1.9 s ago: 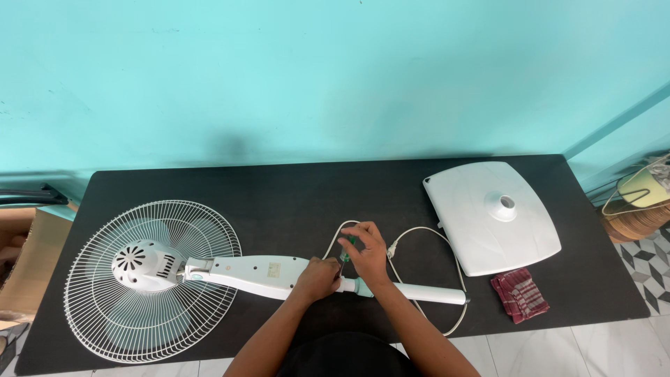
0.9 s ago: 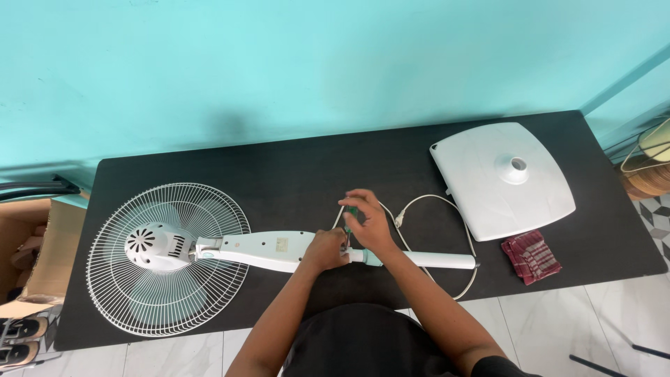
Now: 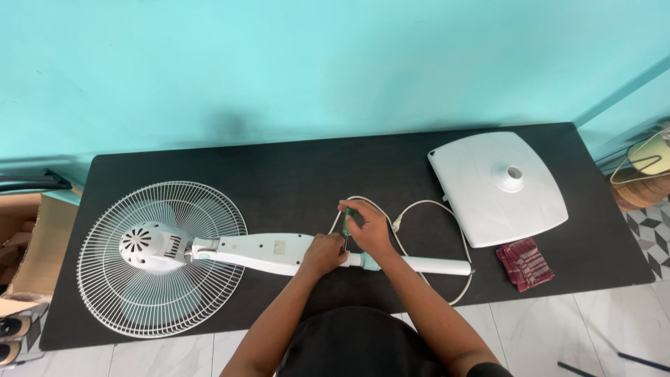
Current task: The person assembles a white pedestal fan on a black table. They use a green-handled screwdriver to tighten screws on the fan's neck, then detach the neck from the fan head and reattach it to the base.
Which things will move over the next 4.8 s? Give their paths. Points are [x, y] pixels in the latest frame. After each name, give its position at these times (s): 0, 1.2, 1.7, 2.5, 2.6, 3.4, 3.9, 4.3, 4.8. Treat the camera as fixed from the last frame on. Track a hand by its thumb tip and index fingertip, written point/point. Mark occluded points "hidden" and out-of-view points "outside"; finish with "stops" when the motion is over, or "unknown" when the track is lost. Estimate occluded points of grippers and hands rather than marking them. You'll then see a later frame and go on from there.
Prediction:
green-handled screwdriver: [347, 227] [350, 218] [349, 218] [351, 216] [350, 215] [347, 213] [349, 213] [353, 215] [346, 212]
left hand: [347, 254]/[340, 251] [339, 243]/[339, 238] [341, 244]/[337, 240] [346, 224]/[354, 214] [345, 220]/[352, 212] stops
right hand: [347, 216]/[341, 200] [350, 206]/[349, 193] [347, 209]/[348, 190] [354, 204]/[347, 190] [355, 204]/[348, 192] [347, 205]/[346, 185] [355, 203]/[350, 183] [355, 206]/[355, 182] [349, 204]/[346, 185]

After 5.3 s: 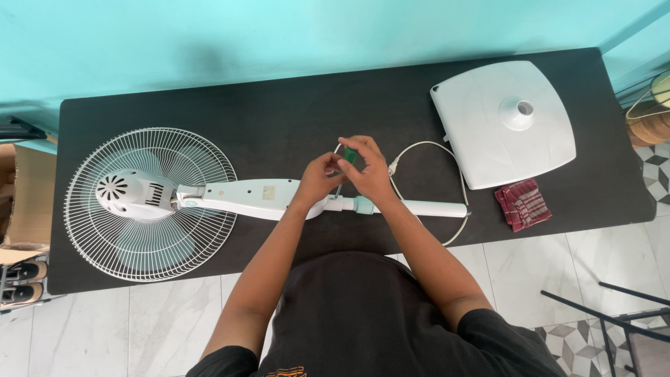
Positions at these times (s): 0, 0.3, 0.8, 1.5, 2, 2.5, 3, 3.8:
left hand: [350, 175]/[346, 164] [350, 175]/[351, 162] [346, 175]/[345, 160] [342, 202]/[342, 186] [339, 198]/[337, 198] [341, 201]/[340, 194] [344, 204]/[342, 197] [342, 204]/[336, 199]

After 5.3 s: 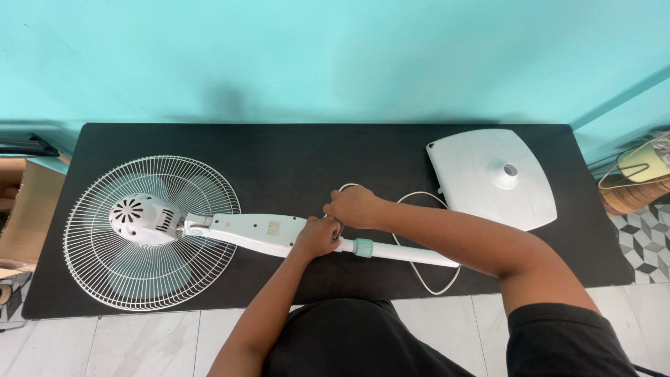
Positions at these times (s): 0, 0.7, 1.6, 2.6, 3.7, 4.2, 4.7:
green-handled screwdriver: [342, 222] [346, 212] [349, 215] [351, 209] [348, 211] [348, 214] [353, 211]
right hand: [344, 218]/[337, 211] [343, 205]/[343, 186] [346, 204]/[348, 188] [349, 201]/[353, 181] [347, 202]/[346, 184] [350, 202]/[346, 187] [355, 197]/[355, 183]

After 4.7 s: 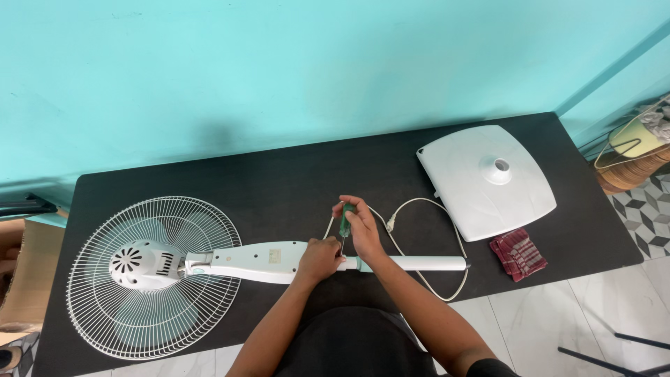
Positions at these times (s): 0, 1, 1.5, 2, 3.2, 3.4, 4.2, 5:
right hand: [344, 213]/[342, 199] [336, 199]/[332, 205] [329, 202]/[325, 203] [323, 211]/[329, 203] [338, 216]/[335, 202] stops

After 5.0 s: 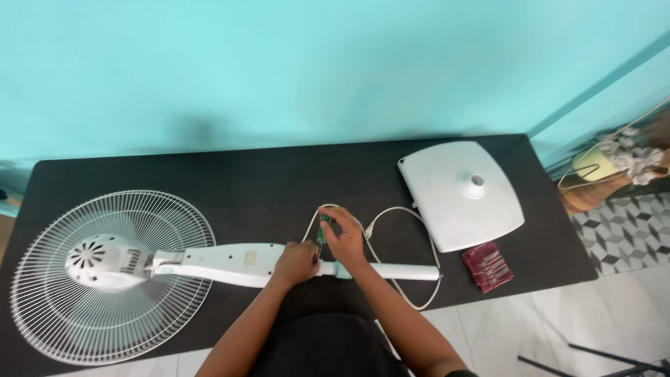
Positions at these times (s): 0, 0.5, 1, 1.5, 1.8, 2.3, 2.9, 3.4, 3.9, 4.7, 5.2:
green-handled screwdriver: [320, 235] [316, 237] [319, 233] [319, 229] [336, 228] [367, 241] [363, 242] [363, 241] [354, 247] stops
small metal screw: hidden hidden hidden hidden hidden hidden hidden [305, 235] [302, 227] [284, 186] [284, 170]
left hand: [319, 263]/[313, 261] [319, 263]/[313, 259] [323, 260]/[316, 254] [323, 259]/[315, 254] [316, 260]/[318, 257] [318, 261]/[322, 262] [323, 249]/[318, 245] [304, 237]/[308, 230] [301, 230]/[303, 222] [283, 184]/[282, 180] [288, 168]/[286, 168]
right hand: [321, 224]/[320, 209] [315, 226]/[316, 213] [316, 218]/[318, 203] [322, 217]/[318, 200] [346, 209]/[339, 191] [336, 243]/[331, 237] [337, 242]/[332, 235] [336, 240]/[331, 232] [305, 229]/[305, 228] [302, 279]/[302, 234] [302, 286]/[302, 242]

